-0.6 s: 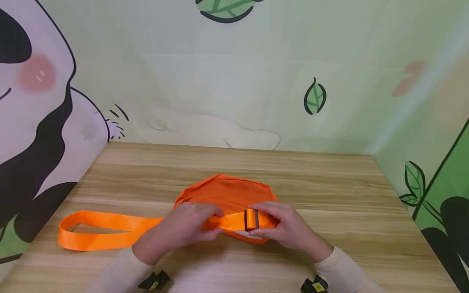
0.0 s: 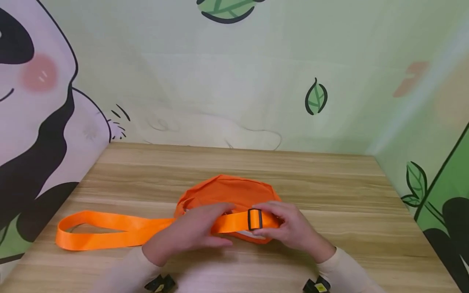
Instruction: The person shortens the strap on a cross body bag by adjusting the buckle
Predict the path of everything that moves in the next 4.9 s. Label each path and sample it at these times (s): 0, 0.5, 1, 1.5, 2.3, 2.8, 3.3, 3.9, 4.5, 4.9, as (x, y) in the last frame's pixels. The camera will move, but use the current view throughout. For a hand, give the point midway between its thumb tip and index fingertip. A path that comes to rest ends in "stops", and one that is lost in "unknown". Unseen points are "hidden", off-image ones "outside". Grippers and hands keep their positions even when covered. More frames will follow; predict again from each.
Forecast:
orange cross body bag with strap: (228, 202) (233, 199) (240, 203) (244, 200) (248, 198) (260, 200) (261, 201) (260, 203) (256, 203) (261, 204)
left hand: (231, 219) (239, 216) (220, 217) (206, 214) (189, 211) (184, 210) (177, 203) (174, 197) (167, 195) (179, 207)
right hand: (249, 216) (244, 216) (267, 210) (290, 207) (320, 199) (342, 187) (349, 183) (349, 185) (335, 197) (353, 191)

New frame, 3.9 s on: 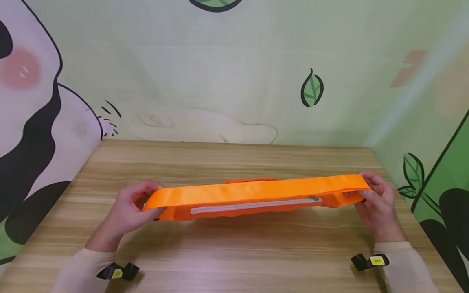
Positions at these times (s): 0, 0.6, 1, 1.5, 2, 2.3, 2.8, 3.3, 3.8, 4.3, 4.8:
orange cross body bag with strap: (255, 199) (251, 199) (256, 201) (252, 202) (243, 202) (251, 202) (250, 202) (255, 199) (254, 195) (255, 184) (254, 179)
left hand: (167, 196) (160, 194) (173, 206) (160, 188) (151, 176) (170, 188) (162, 189) (162, 193) (167, 198) (179, 191) (179, 189)
right hand: (346, 179) (331, 191) (349, 185) (332, 196) (327, 192) (339, 183) (332, 193) (331, 197) (336, 193) (321, 188) (316, 189)

